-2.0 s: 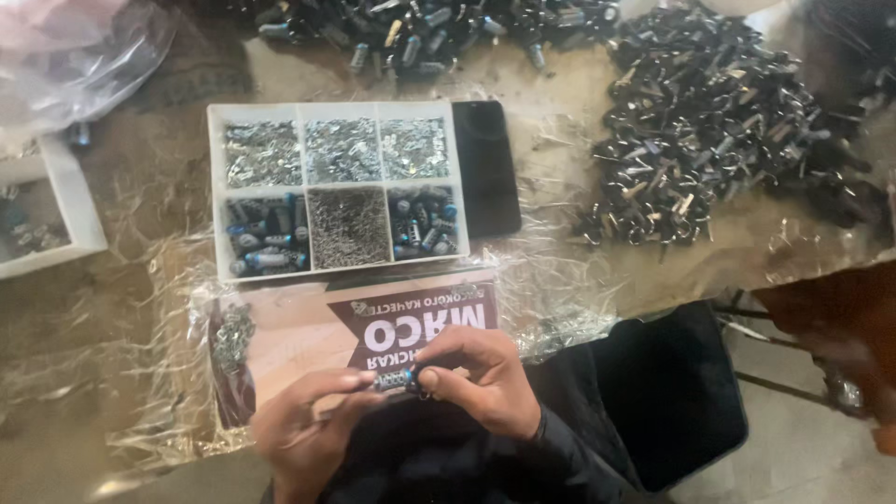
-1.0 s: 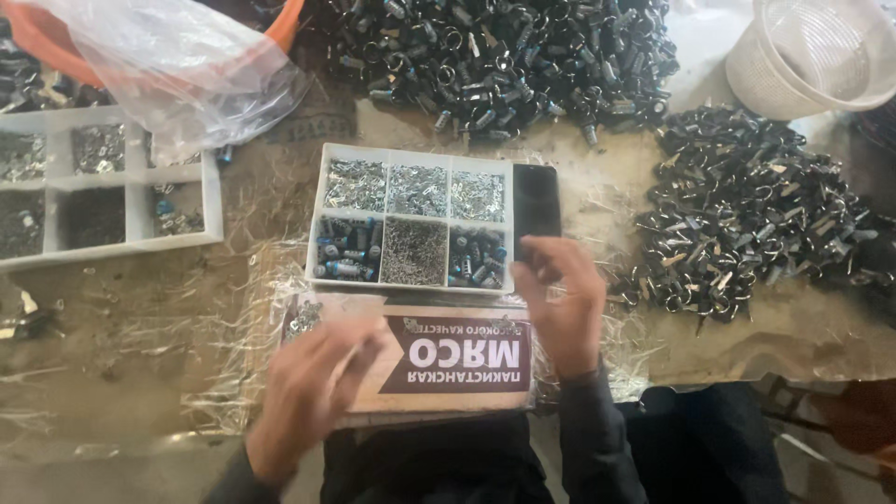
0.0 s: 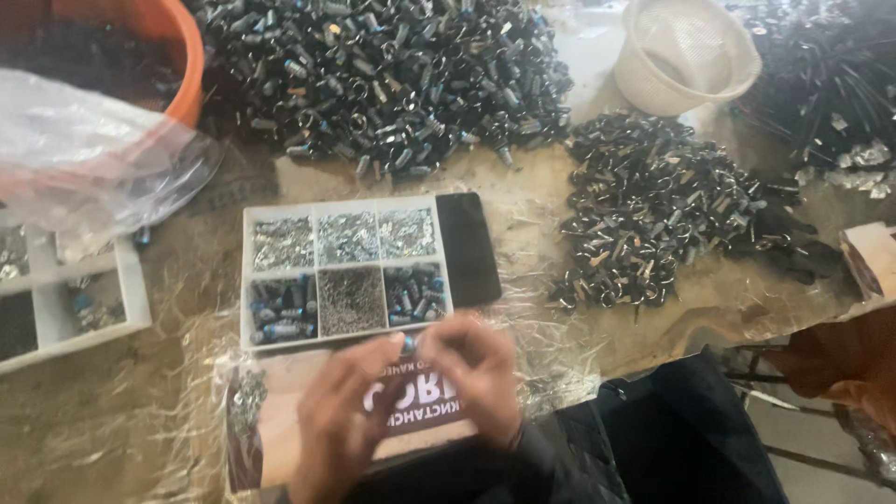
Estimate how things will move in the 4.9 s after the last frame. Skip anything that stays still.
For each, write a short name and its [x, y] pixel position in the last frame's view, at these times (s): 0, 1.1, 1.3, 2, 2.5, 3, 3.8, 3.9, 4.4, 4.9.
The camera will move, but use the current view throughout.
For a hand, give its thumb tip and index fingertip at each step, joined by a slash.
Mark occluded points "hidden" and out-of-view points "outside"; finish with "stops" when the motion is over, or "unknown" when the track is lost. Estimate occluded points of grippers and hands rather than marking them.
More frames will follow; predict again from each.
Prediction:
blue-capped grey lock cylinder: [409, 344] [362, 305] [362, 302] [357, 297] [359, 302] [366, 303] [346, 299] stops
left hand: [406, 375]/[393, 340] [378, 320]/[354, 287] [373, 318]/[351, 287] [363, 317]/[339, 285] [363, 313]/[348, 287] [368, 315]/[357, 287] [355, 311]/[330, 285] [357, 312]/[331, 287] stops
right hand: [428, 346]/[430, 340] [576, 483]/[612, 466] [430, 308]/[438, 284] [374, 293]/[373, 291] [377, 296]/[371, 292] [386, 300]/[379, 296] [369, 293]/[369, 288] [368, 296]/[365, 293] [371, 301]/[369, 296] [374, 297]/[375, 302]

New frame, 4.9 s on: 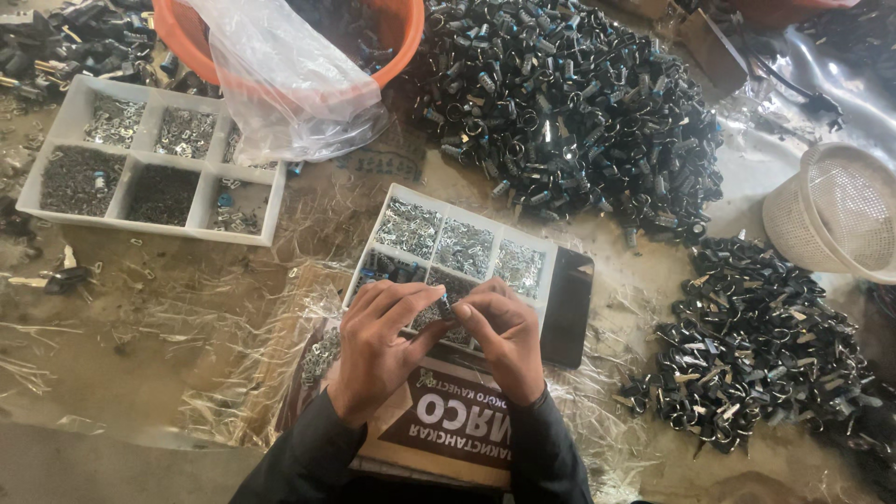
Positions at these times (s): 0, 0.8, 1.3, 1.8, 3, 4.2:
right hand: [459, 309]/[456, 314] [459, 303]/[460, 301] [447, 294]/[454, 285] [455, 304]/[454, 299] [465, 293]/[466, 287] [456, 310]/[455, 304]

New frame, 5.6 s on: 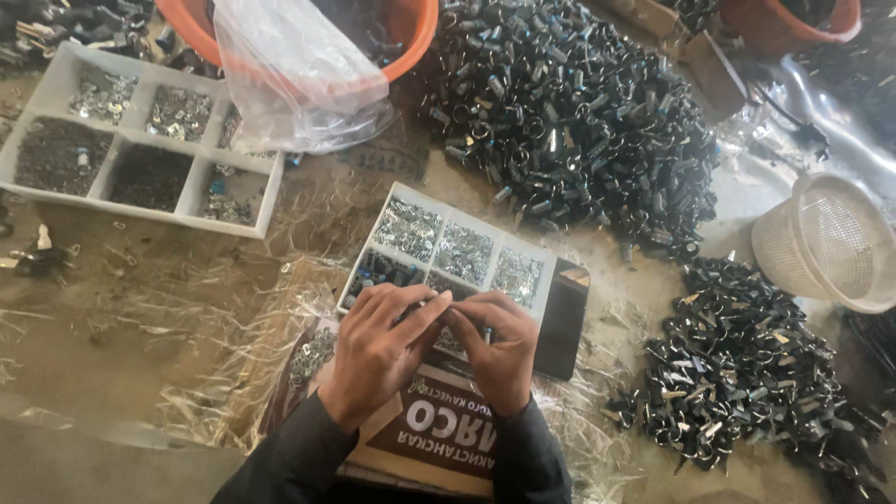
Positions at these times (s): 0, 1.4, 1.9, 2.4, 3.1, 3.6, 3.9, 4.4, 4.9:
blue-capped grey lock cylinder: hidden [414, 312] [408, 307] [413, 303] [423, 393] [479, 493] [403, 440] [384, 435] [390, 445]
black-headed keys on a ring: hidden hidden [629, 400] [606, 398] [552, 393] [568, 415] stops
left hand: [436, 324]/[445, 293] [418, 329]/[407, 297] [416, 325]/[402, 294] [419, 318]/[407, 286] [433, 415]/[421, 385] outside/[479, 475] [405, 456]/[402, 418] [388, 452]/[376, 414] [391, 464]/[383, 422]

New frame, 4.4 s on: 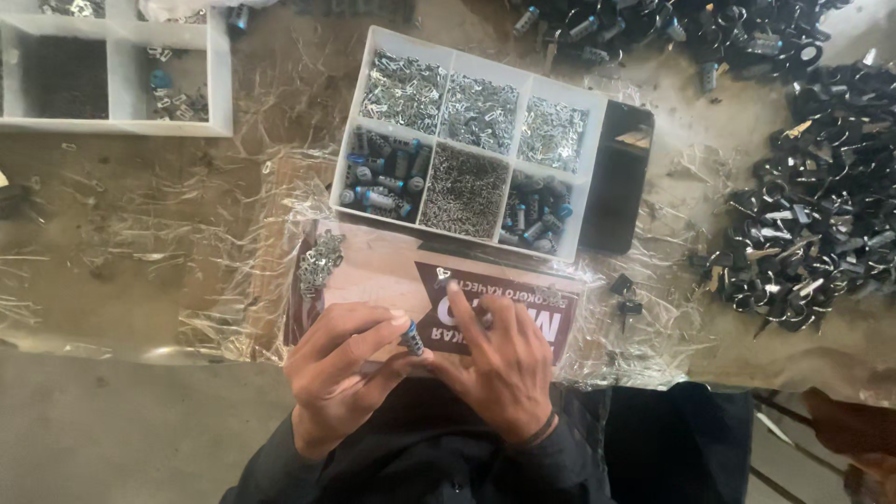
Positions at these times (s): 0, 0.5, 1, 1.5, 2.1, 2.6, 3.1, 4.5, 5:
blue-capped grey lock cylinder: [413, 339] [421, 348] [418, 348] [440, 368] [453, 386] [368, 369] [350, 365] [443, 380] [416, 367]
small metal lock wafer: hidden hidden hidden hidden hidden hidden [381, 306] [367, 292] [367, 292]
left hand: [422, 354]/[399, 321] [427, 364]/[409, 327] [420, 363]/[406, 327] [448, 389]/[435, 343] [453, 404]/[452, 364] [383, 388]/[358, 347] [367, 384]/[339, 342] [441, 399]/[436, 358] [424, 391]/[410, 347]
right hand: [427, 357]/[454, 290] [425, 376]/[446, 312] [433, 372]/[461, 321] [477, 390]/[486, 380] [469, 385]/[474, 379] [396, 348]/[400, 310] [391, 375]/[400, 326] [465, 375]/[456, 376] [440, 342]/[457, 303]

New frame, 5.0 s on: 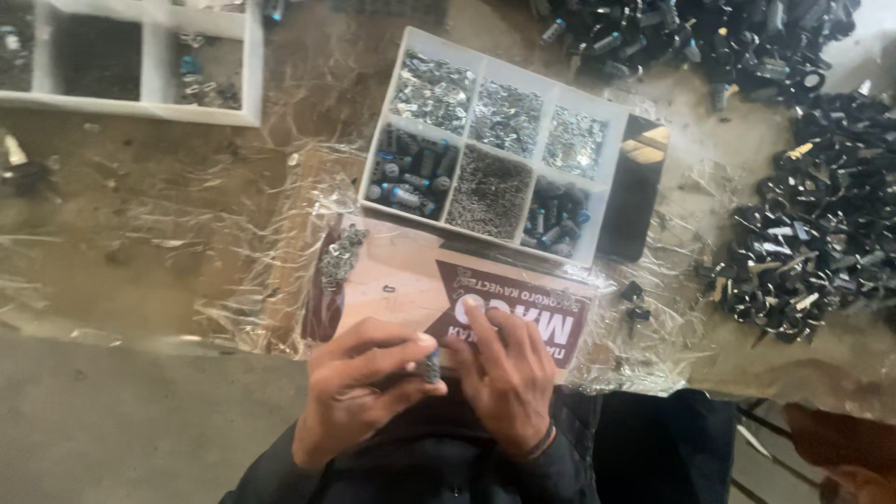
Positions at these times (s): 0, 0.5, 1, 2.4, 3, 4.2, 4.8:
blue-capped grey lock cylinder: [433, 364] [443, 378] [461, 382] [437, 367] [470, 384] [487, 388] [479, 374]
left hand: [438, 388]/[428, 343] [449, 400]/[444, 353] [462, 401]/[456, 359] [442, 384]/[435, 344] [474, 402]/[466, 360] [484, 408]/[485, 368] [482, 397]/[477, 350]
right hand: [452, 341]/[472, 302] [475, 404]/[476, 393] [489, 374]/[507, 366] [458, 381]/[464, 362] [511, 397]/[517, 391] [496, 394]/[500, 384] [484, 368]/[533, 317]

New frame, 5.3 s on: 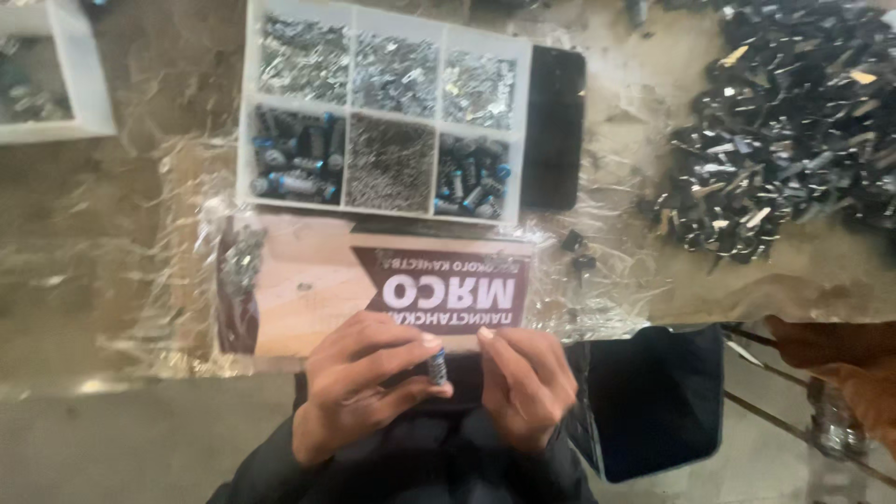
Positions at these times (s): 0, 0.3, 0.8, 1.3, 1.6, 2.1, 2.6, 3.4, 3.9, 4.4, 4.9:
blue-capped grey lock cylinder: [437, 367] [444, 372] [449, 373] [447, 379] [431, 363] [435, 366] [446, 375] [449, 379] [464, 363] [448, 335] [447, 344]
black-headed keys on a ring: [577, 252] [577, 252] [577, 252] [577, 252] [577, 252] [577, 252] [577, 252] [577, 252] [577, 252] [565, 281] [499, 341]
left hand: [445, 386]/[430, 343] [447, 394]/[436, 348] [446, 393]/[445, 351] [450, 401]/[443, 356] [443, 386]/[427, 341] [442, 384]/[428, 345] [450, 401]/[438, 349] [453, 408]/[442, 352] [437, 387]/[460, 353] [433, 346]/[444, 322] [436, 355]/[445, 333]
right hand: [492, 355]/[492, 348] [468, 378]/[475, 375] [461, 382]/[469, 376] [460, 357]/[464, 335] [453, 310]/[487, 269] [443, 359]/[456, 310] [482, 387]/[485, 381] [470, 381]/[469, 377] [465, 372]/[473, 348] [569, 280]/[576, 268] [491, 341]/[495, 327]

